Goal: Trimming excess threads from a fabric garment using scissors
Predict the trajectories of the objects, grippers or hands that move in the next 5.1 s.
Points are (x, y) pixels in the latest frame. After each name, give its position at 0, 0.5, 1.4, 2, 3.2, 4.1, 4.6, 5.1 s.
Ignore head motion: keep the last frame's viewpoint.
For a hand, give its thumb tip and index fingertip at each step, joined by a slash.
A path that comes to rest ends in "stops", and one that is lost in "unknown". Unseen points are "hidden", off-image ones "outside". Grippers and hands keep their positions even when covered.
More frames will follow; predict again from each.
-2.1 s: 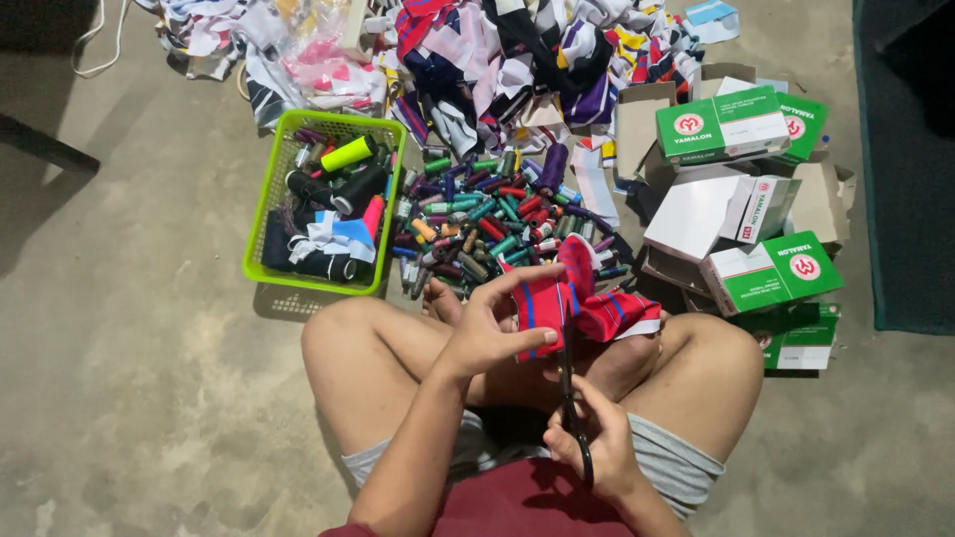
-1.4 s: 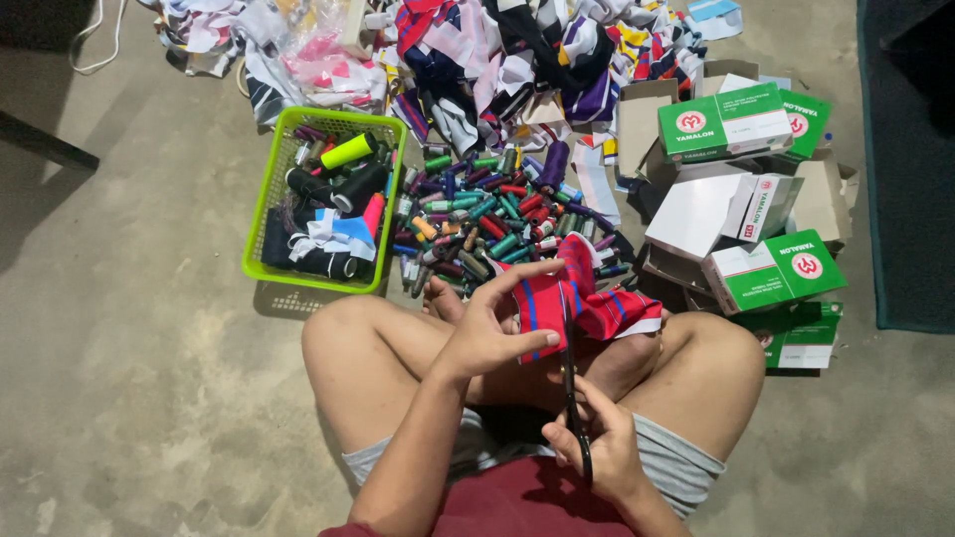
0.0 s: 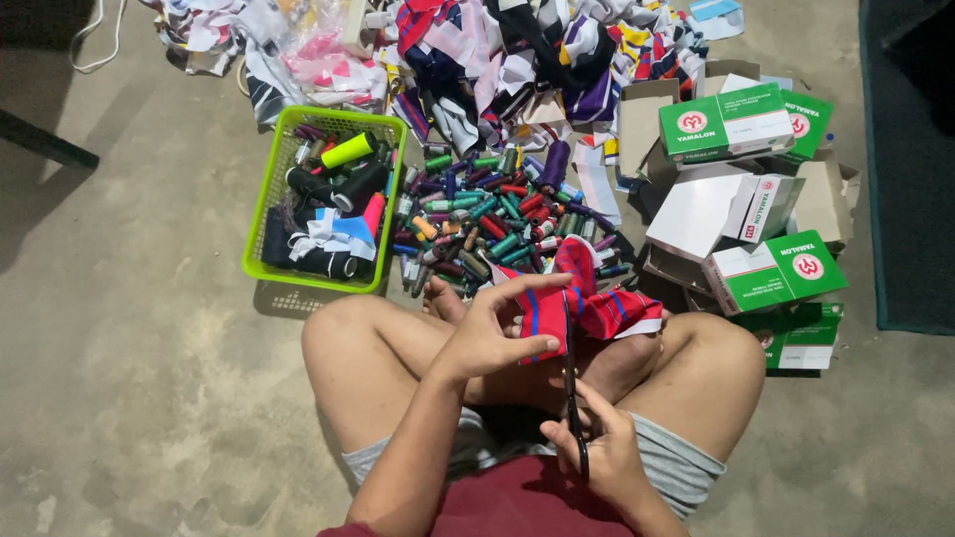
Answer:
red striped fabric garment: (577, 306) (576, 302) (599, 247) (566, 291) (559, 292) (544, 320) (546, 320) (552, 324)
black scissors: (570, 388) (624, 366) (772, 278) (604, 331) (566, 382) (569, 387) (568, 386) (574, 392)
left hand: (563, 341)/(568, 283) (539, 309)/(544, 279) (545, 285)/(566, 250) (514, 336)/(528, 317) (551, 301)/(553, 250) (562, 340)/(557, 268) (566, 346)/(562, 274) (573, 347)/(570, 273)
right hand: (541, 423)/(551, 377) (578, 386)/(615, 355) (711, 286)/(783, 247) (606, 376)/(615, 330) (554, 424)/(548, 374) (545, 436)/(563, 372) stops

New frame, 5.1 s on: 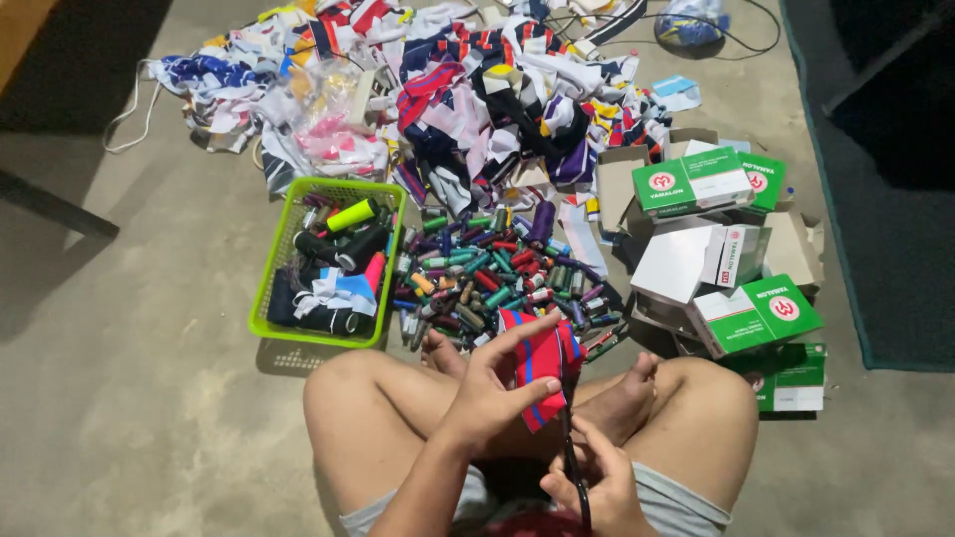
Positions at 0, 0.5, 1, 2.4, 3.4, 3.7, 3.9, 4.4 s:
red striped fabric garment: (540, 362) (554, 359) (551, 330) (556, 332) (552, 356) (560, 351) (578, 352) (577, 324)
black scissors: (569, 433) (587, 426) (617, 450) (614, 326) (609, 365) (630, 354) (642, 351) (694, 314)
left hand: (561, 383)/(554, 315) (564, 372)/(560, 310) (540, 336)/(531, 285) (510, 353)/(518, 342) (515, 381)/(523, 366) (511, 374)/(549, 346) (521, 350)/(548, 307) (537, 339)/(520, 260)
right hand: (546, 479)/(555, 414) (553, 471)/(590, 416) (582, 467)/(618, 425) (612, 376)/(621, 328) (618, 416)/(625, 362) (630, 397)/(643, 347) (633, 385)/(653, 336) (654, 350)/(689, 315)

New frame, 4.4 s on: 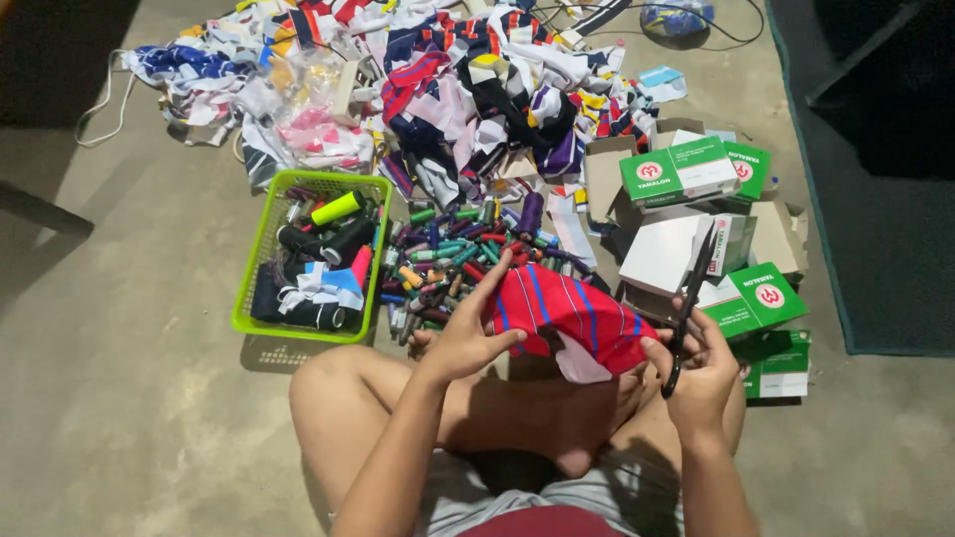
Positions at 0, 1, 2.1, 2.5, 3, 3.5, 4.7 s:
red striped fabric garment: (570, 316) (532, 333) (544, 351) (544, 334) (537, 331) (532, 336) (533, 344)
black scissors: (686, 306) (578, 331) (614, 342) (625, 403) (582, 441) (573, 436) (574, 444)
left hand: (530, 332)/(511, 252) (529, 345)/(546, 290) (537, 343)/(543, 307) (541, 331)/(548, 294) (550, 352)/(551, 294) (548, 364)/(546, 293) (550, 382)/(552, 305)
right hand: (646, 342)/(681, 306) (545, 358)/(581, 331) (587, 379)/(614, 334) (607, 444)/(604, 394) (582, 506)/(559, 436) (553, 488)/(553, 416) (550, 489)/(556, 421)

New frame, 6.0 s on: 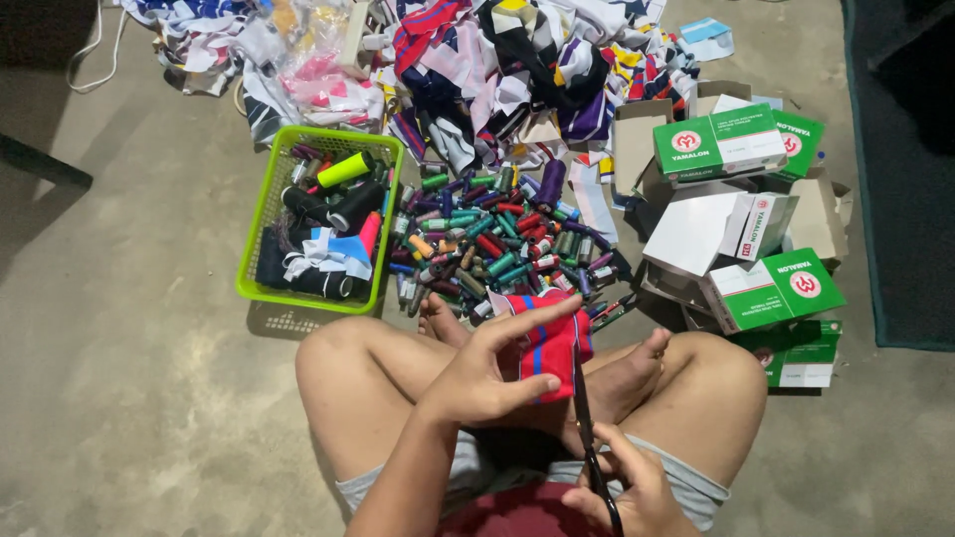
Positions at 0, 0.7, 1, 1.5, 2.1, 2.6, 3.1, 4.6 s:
red striped fabric garment: (549, 340) (533, 341) (578, 263) (585, 283) (571, 278) (572, 280) (560, 305) (560, 348)
black scissors: (586, 436) (588, 316) (744, 232) (576, 311) (579, 284) (578, 297) (615, 302) (621, 347)
left hand: (562, 377)/(574, 301) (510, 307)/(516, 297) (544, 284)/(577, 258) (601, 452)/(576, 435) (630, 465)/(604, 426) (588, 380)/(569, 409) (539, 309)/(539, 324) (533, 362)/(522, 363)
right hand: (563, 495)/(576, 422) (579, 340)/(586, 293) (686, 293)/(729, 213) (571, 348)/(578, 305) (563, 322)/(574, 288) (569, 332)/(578, 288) (583, 333)/(616, 284) (615, 392)/(633, 337)

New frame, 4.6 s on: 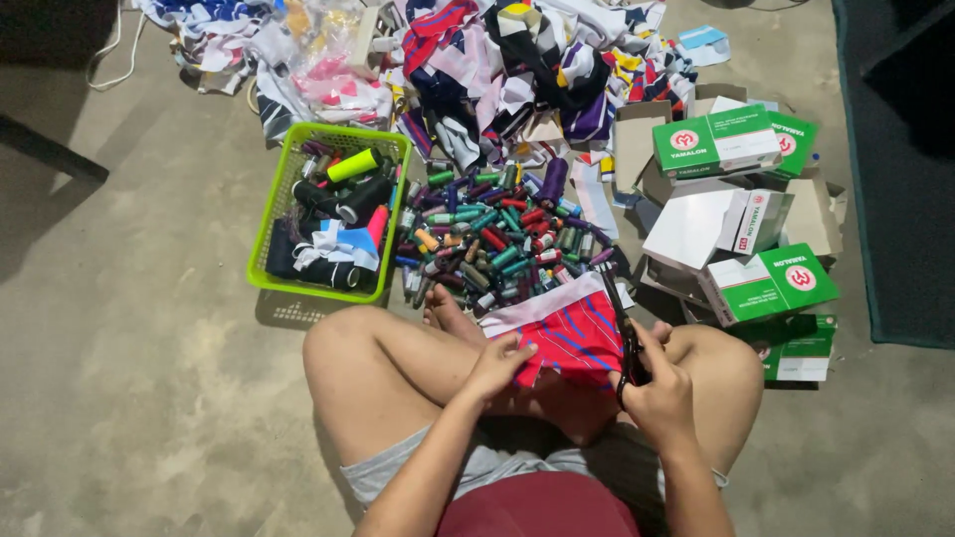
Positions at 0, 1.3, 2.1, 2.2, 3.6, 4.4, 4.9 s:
red striped fabric garment: (564, 336) (568, 317) (556, 315) (558, 315) (563, 322) stops
black scissors: (624, 333) (666, 369) (584, 418) stops
left hand: (537, 351)/(526, 351) (554, 329)/(552, 280) (573, 354)/(574, 283) (575, 356)/(576, 283) (581, 368)/(580, 282) (574, 378)/(580, 288) (574, 381)/(581, 289)
right hand: (617, 377)/(635, 323) (634, 406)/(649, 355) (565, 467)/(566, 398) (564, 464)/(570, 394) (560, 467)/(582, 399) (569, 480)/(575, 402) (572, 489)/(587, 402)

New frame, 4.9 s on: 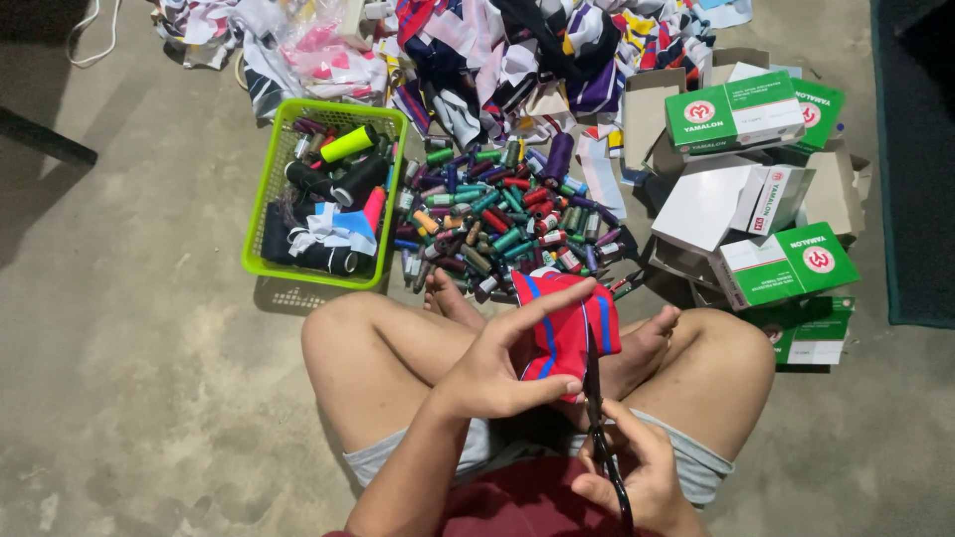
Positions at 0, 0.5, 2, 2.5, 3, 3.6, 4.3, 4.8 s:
red striped fabric garment: (566, 327) (567, 327) (563, 334) (562, 334) (562, 335) (560, 334) (553, 321) (588, 245)
black scissors: (595, 418) (596, 419) (594, 421) (593, 421) (593, 419) (593, 411) (626, 355) (686, 228)
left hand: (579, 386)/(587, 285) (580, 388)/(588, 288) (574, 401)/(589, 298) (574, 402)/(589, 297) (576, 400)/(592, 301) (574, 395)/(592, 298) (559, 359)/(571, 299) (544, 217)/(559, 199)
right hand: (577, 487)/(593, 397) (571, 481)/(594, 398) (566, 487)/(581, 406) (565, 476)/(587, 404) (563, 473)/(587, 404) (561, 466)/(584, 404) (577, 366)/(622, 331) (650, 252)/(699, 195)

